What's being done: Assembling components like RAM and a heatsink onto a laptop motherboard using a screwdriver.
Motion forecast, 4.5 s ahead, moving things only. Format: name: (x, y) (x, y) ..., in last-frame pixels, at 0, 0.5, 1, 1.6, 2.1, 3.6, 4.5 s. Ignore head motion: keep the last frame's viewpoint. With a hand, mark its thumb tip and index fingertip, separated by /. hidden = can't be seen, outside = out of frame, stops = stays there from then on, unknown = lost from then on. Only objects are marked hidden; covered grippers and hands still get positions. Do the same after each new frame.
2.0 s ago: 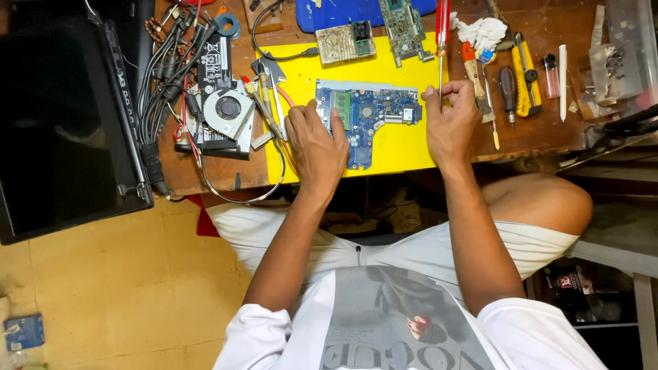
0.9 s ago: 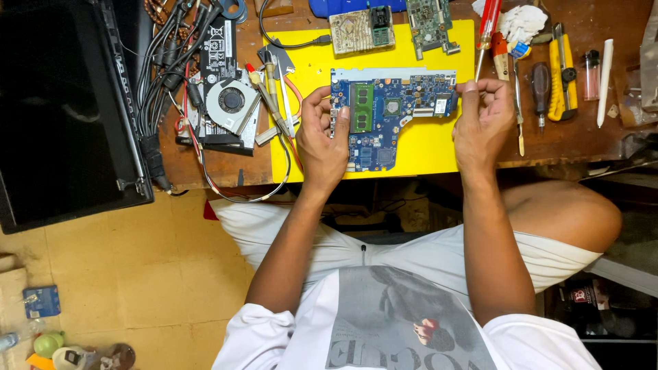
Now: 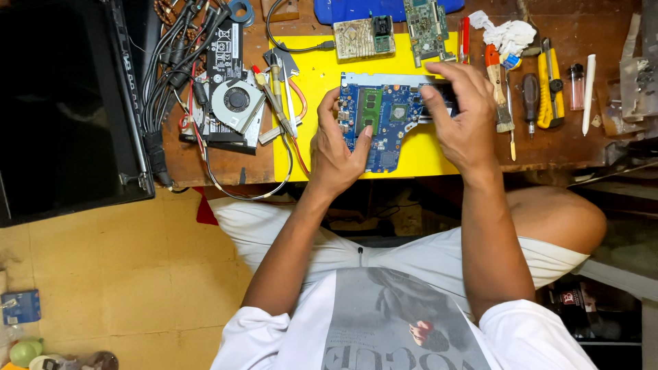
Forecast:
blue laptop motherboard: (397, 116) (380, 130) (379, 129) (390, 121) (374, 127) stops
green RAM module: (368, 111) (362, 111) (363, 111) (365, 112) (393, 107) (383, 109) (389, 113)
left hand: (368, 130)/(337, 93) (366, 133)/(332, 86) (365, 136)/(332, 81) (363, 137)/(332, 78) (360, 136)/(326, 82) (361, 115)/(368, 102) (371, 119)/(374, 103)
right hand: (424, 91)/(429, 67) (371, 89)/(365, 69) (368, 82)/(365, 69) (369, 144)/(377, 77) (388, 133)/(404, 79) (403, 114)/(407, 93) (405, 116)/(414, 114)

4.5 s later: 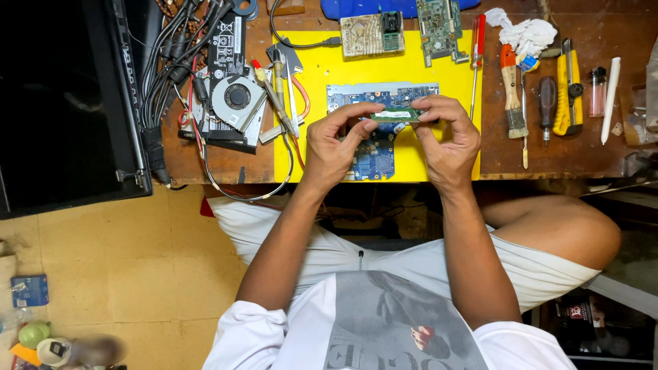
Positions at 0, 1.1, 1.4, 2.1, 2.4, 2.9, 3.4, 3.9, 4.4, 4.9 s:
blue laptop motherboard: (379, 132) (379, 132) (379, 132) (358, 125) (357, 125) (359, 123) (377, 103) (391, 103) (388, 124) (408, 125)
green RAM module: (395, 115) (419, 111) (412, 111) (360, 112) stops
left hand: (375, 121)/(380, 105) (328, 107)/(345, 88) (322, 114)/(331, 86) (321, 113)/(330, 84) (321, 112)/(331, 84) (325, 112)/(332, 82) (335, 113)/(336, 77) (336, 112)/(338, 77) (335, 111)/(339, 79) (347, 105)/(352, 90)
right hand: (412, 118)/(421, 117) (436, 107)/(443, 99) (431, 106)/(429, 90) (363, 116)/(368, 98) (362, 116)/(369, 100) (361, 114)/(365, 101) (363, 116)/(361, 108) (363, 117)/(359, 106) (426, 96)/(425, 80) (402, 111)/(411, 85)

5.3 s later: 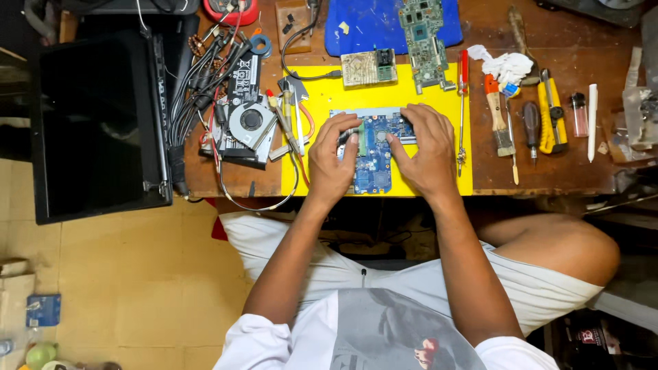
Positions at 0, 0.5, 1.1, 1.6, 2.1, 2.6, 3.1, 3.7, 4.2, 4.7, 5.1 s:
copper pipe heatsink: (308, 117) (308, 117) (308, 117) (308, 117) (308, 117) (305, 114) (297, 116) (362, 132) (371, 142) (368, 140) (366, 137)
pair of multimeter probes with leads: (282, 115) (282, 115) (282, 98) (242, 92) (236, 97) (238, 103) stops
left hand: (353, 135)/(363, 125) (318, 131)/(328, 118) (284, 122)/(275, 105) (255, 110)/(240, 95) (269, 100)/(250, 89) (314, 123)/(304, 125) (307, 134)/(300, 128) (342, 130)/(346, 137) (352, 142)/(351, 136) (341, 139)/(342, 137) (338, 137)/(339, 136)
right hand: (390, 135)/(401, 111) (390, 135)/(399, 114) (390, 136)/(400, 115) (391, 136)/(400, 115) (410, 126)/(405, 114) (408, 126)/(406, 113) (411, 126)/(408, 114) (401, 140)/(416, 108) (388, 164)/(404, 127) (382, 160)/(397, 128) (390, 155)/(404, 124)

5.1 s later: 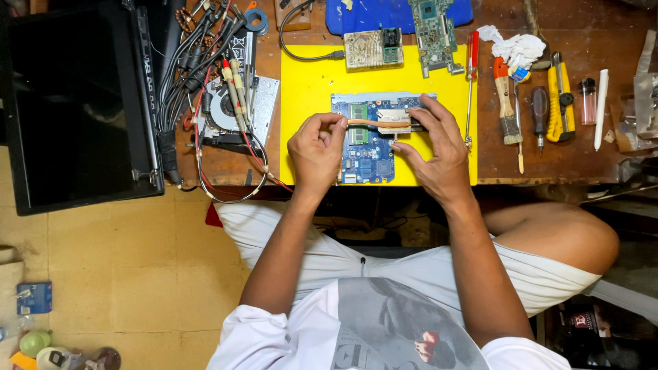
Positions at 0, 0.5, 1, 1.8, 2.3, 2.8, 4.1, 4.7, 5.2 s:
copper pipe heatsink: (370, 123) (368, 122) (374, 130) (374, 130) (388, 143) (385, 144) (386, 144) (387, 144) (386, 133)
left hand: (340, 122)/(341, 121) (339, 123)/(341, 119) (362, 148)/(366, 131) (369, 155)/(368, 133) (371, 140)/(369, 114) (376, 144)/(372, 117) (372, 142)/(379, 126) stops
right hand: (395, 143)/(411, 109) (398, 139)/(411, 107) (415, 128)/(422, 104) (371, 172)/(373, 162) (401, 177)/(396, 170) (400, 182)/(394, 177) (399, 174)/(402, 160) (400, 183)/(403, 172) (389, 164)/(380, 144)

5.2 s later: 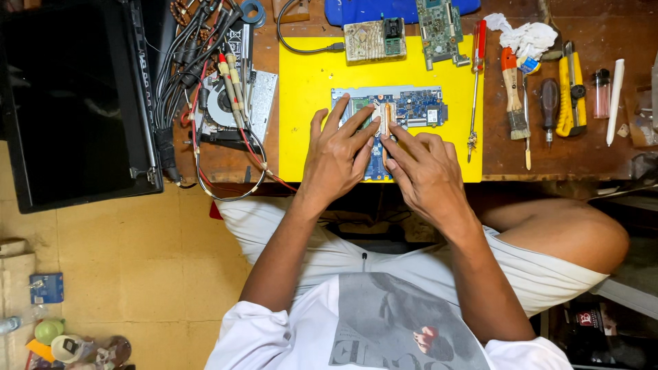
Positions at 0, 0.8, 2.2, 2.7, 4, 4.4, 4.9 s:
red-handled screwdriver: (477, 86) (477, 86) (499, 65) (515, 88) (447, 76) (420, 82) (446, 58)
left hand: (371, 139)/(382, 123) (371, 137)/(382, 120) (359, 84)/(373, 89) (374, 95)/(385, 102) (393, 139)/(393, 108) (412, 103)/(410, 92) (429, 102)/(429, 97)
right hand: (390, 160)/(381, 139) (393, 151)/(383, 135) (458, 87)/(467, 80) (464, 87)/(471, 86) (428, 89)/(432, 86) (408, 88)/(432, 98) (447, 65)/(462, 29)

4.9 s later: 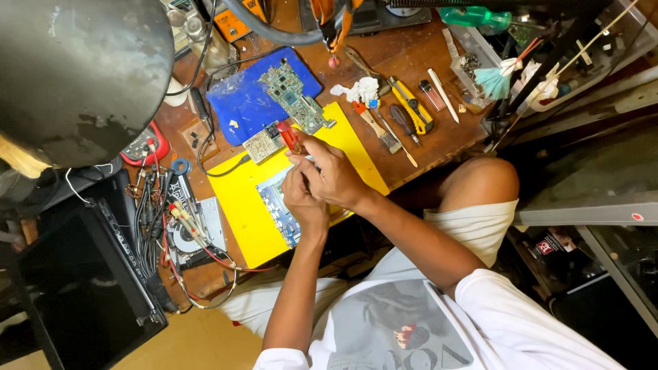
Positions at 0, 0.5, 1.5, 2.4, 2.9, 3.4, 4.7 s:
red-handled screwdriver: (296, 150) (292, 151) (291, 163) (331, 137) (345, 145) (349, 146) (318, 159)
left hand: (315, 170)/(313, 167) (311, 161)/(315, 169) (307, 163)/(311, 169) (276, 192)/(278, 179) (243, 186)/(242, 184) (236, 186)/(238, 184) (266, 183)/(269, 179)
right hand: (295, 157)/(291, 136) (286, 155)/(274, 127) (284, 174)/(269, 134) (311, 155)/(313, 148) (328, 155)/(336, 143) (330, 155)/(339, 147) (294, 165)/(303, 162)

